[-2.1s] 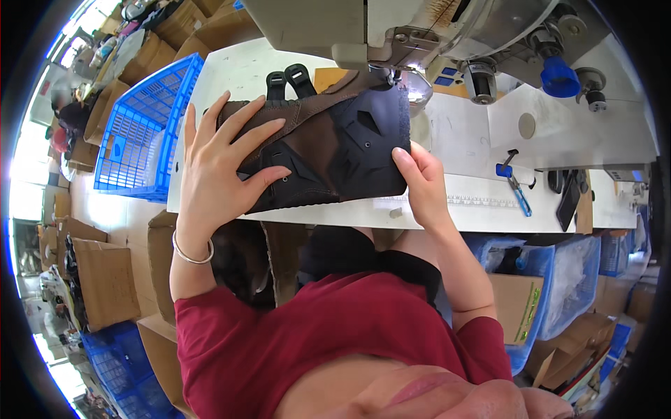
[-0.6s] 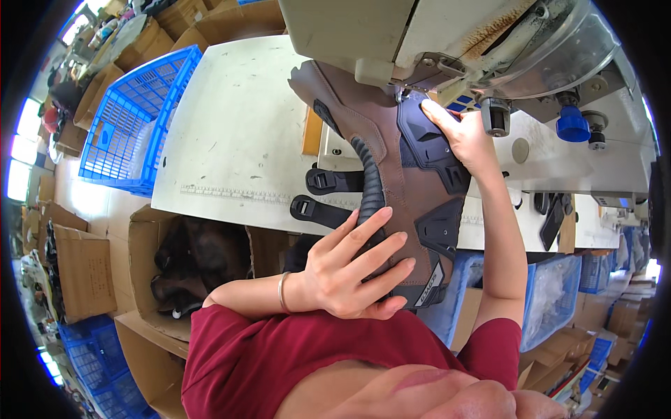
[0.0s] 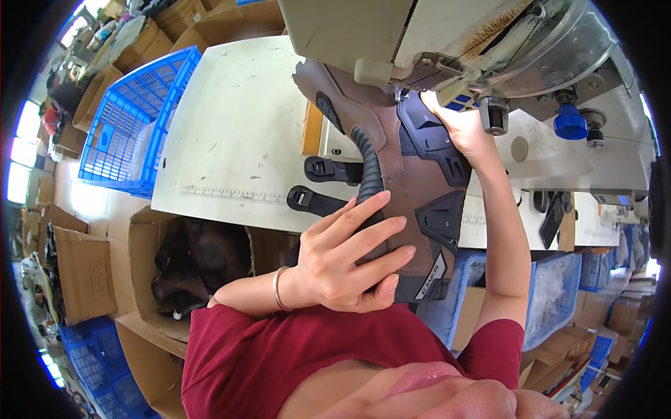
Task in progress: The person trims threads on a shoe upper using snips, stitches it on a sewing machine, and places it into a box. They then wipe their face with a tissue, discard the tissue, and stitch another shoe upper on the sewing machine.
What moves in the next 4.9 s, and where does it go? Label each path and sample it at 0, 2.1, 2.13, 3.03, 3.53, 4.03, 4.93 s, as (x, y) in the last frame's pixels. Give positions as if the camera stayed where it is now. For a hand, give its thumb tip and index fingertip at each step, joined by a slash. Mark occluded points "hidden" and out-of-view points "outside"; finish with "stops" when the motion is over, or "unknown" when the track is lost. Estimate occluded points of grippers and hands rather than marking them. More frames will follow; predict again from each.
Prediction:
brown and black boot upper: (401, 178) (354, 166) (353, 165) (350, 155) (351, 141) (354, 127) (357, 117)
left hand: (388, 268)/(406, 247) (381, 254)/(373, 231) (381, 253)/(373, 231) (367, 237)/(371, 198) (368, 214)/(376, 174) (355, 203)/(363, 162) (298, 97)/(305, 82)
right hand: (433, 106)/(437, 99) (436, 121)/(437, 120) (436, 121)/(437, 120) (438, 113)/(441, 108) (440, 115)/(441, 106) (441, 118)/(442, 109) (430, 138)/(425, 125)

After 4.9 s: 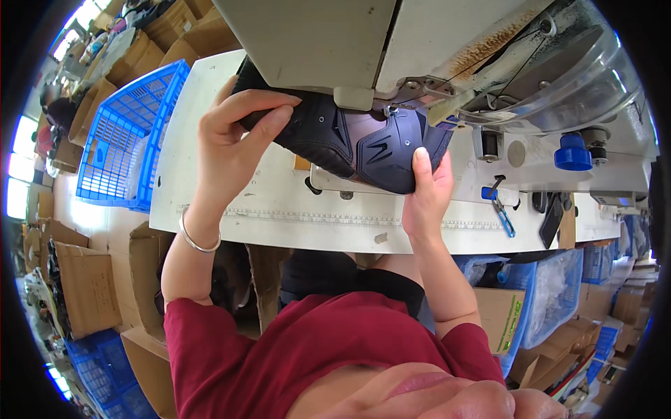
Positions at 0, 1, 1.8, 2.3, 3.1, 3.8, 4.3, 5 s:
brown and black boot upper: (346, 134) (345, 128) (345, 129) (348, 130) (292, 116) (276, 173) (274, 171) (279, 158)
left hand: (283, 119)/(289, 103) (287, 107)/(294, 94) (290, 98)/(295, 84) (293, 96)/(298, 81) (228, 115)/(231, 112) (238, 223)/(236, 212) (312, 187)/(300, 155) (304, 177)/(298, 156)
right hand: (422, 151)/(418, 136) (416, 152)/(402, 153) (422, 138)/(409, 135) (619, 226)/(620, 219) (614, 213)/(612, 210) (328, 189)/(324, 179) (358, 191)/(356, 165) (326, 152)/(321, 149)

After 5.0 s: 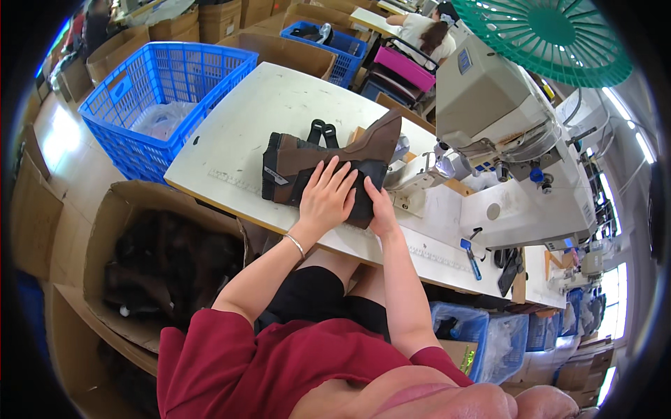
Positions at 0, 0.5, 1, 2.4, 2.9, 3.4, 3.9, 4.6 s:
brown and black boot upper: (330, 170) (330, 173) (343, 171) (372, 173) (373, 172) (381, 155) (392, 139) (391, 133)
left hand: (352, 189)/(355, 172) (349, 188)/(355, 172) (354, 230)/(368, 179) (372, 195)/(394, 180) (389, 213)/(400, 202) (393, 197)/(405, 181) (394, 165)/(409, 151) (391, 158)/(418, 144)
right hand: (367, 179)/(359, 178) (371, 170)/(362, 172) (389, 179)/(378, 182) (416, 196)/(407, 193) (415, 218)/(406, 215) (423, 193)/(414, 193) (419, 201)/(422, 189) (424, 223)/(420, 216)

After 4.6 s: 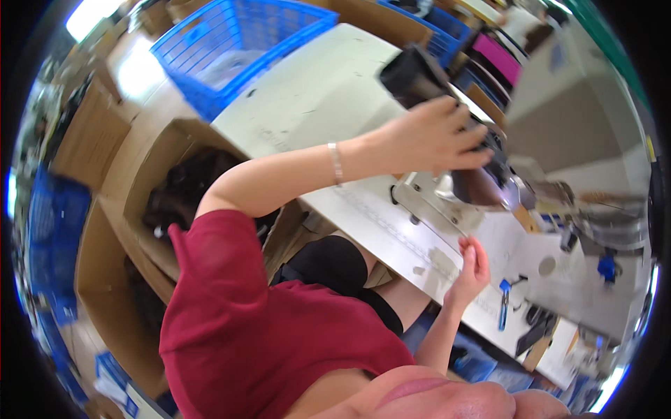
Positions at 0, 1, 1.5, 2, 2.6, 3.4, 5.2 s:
brown and black boot upper: (453, 128) (339, 234) (416, 170) (431, 154) (429, 155) (430, 157) (91, 165)
left hand: (446, 158)/(483, 151) (420, 164)/(395, 184) (390, 95)/(414, 85) (357, 145)/(408, 164) (376, 155)/(417, 163) (368, 128)/(425, 149) (78, 205)/(71, 183)
right hand: (467, 246)/(466, 235) (402, 253)/(402, 223) (469, 208)/(470, 192) unknown

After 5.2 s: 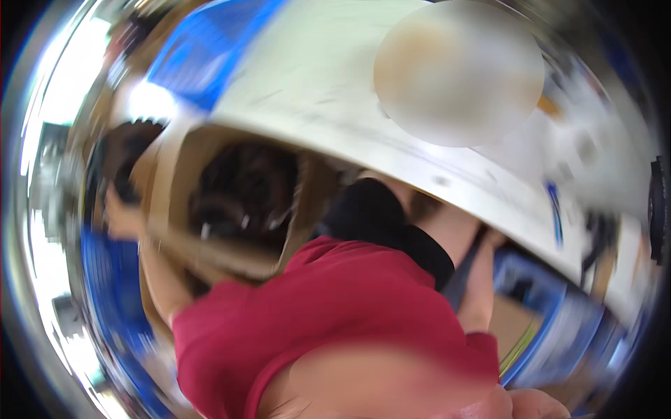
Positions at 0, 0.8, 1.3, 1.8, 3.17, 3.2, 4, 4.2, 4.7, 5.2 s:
brown and black boot upper: (126, 157) (204, 285) (204, 285) hidden hidden hidden hidden hidden hidden hidden
white tissue: hidden hidden hidden hidden (501, 270) (503, 268) (526, 267) (525, 288) (475, 373) (475, 375)
left hand: (124, 202)/(114, 185) (240, 198)/(244, 194) (405, 220)/(416, 212) (410, 228)/(419, 226) (498, 270)/(511, 258) (502, 260)/(505, 257) (494, 261)/(500, 248) (508, 259)/(507, 248) (452, 313)/(505, 323) (445, 344)/(474, 357)
right hand: (496, 217)/(505, 211) (446, 139)/(450, 126) (499, 97)/(506, 87) (504, 225)/(516, 220) (519, 284)/(514, 275) (520, 283)/(514, 274) (558, 286)/(560, 273) (552, 314)/(558, 295) (533, 336)/(537, 317) (529, 319)/(521, 303)

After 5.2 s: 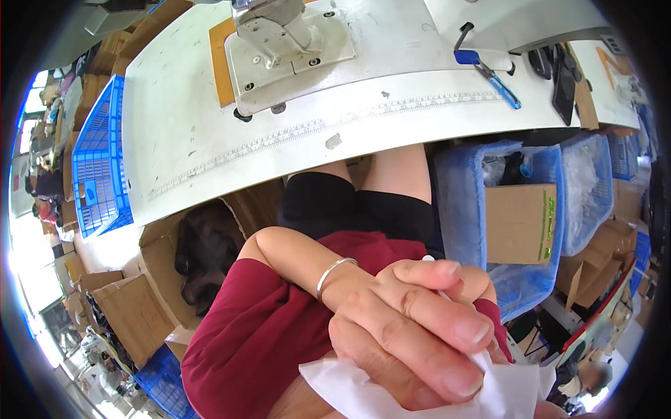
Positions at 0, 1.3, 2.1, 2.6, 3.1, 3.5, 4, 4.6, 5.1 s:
white tissue: (430, 398) (443, 141) (433, 379) (486, 370) (483, 354) (469, 363) (477, 174) (503, 240) (519, 359)
left hand: (366, 379)/(420, 375) (372, 131)/(414, 113) (341, 353)/(396, 310) (526, 343)/(509, 266) (457, 293)/(510, 275) (443, 305)/(459, 317) (456, 185)/(472, 177) (481, 238)/(489, 215) (463, 394)/(492, 352)
right hand: (506, 256)/(478, 245) (478, 174)/(462, 132) (509, 377)/(491, 368) (492, 275)/(471, 263) (529, 353)/(560, 319) (513, 286)/(500, 292) (482, 200)/(485, 167) (493, 248)/(523, 232) (505, 362)/(539, 364)

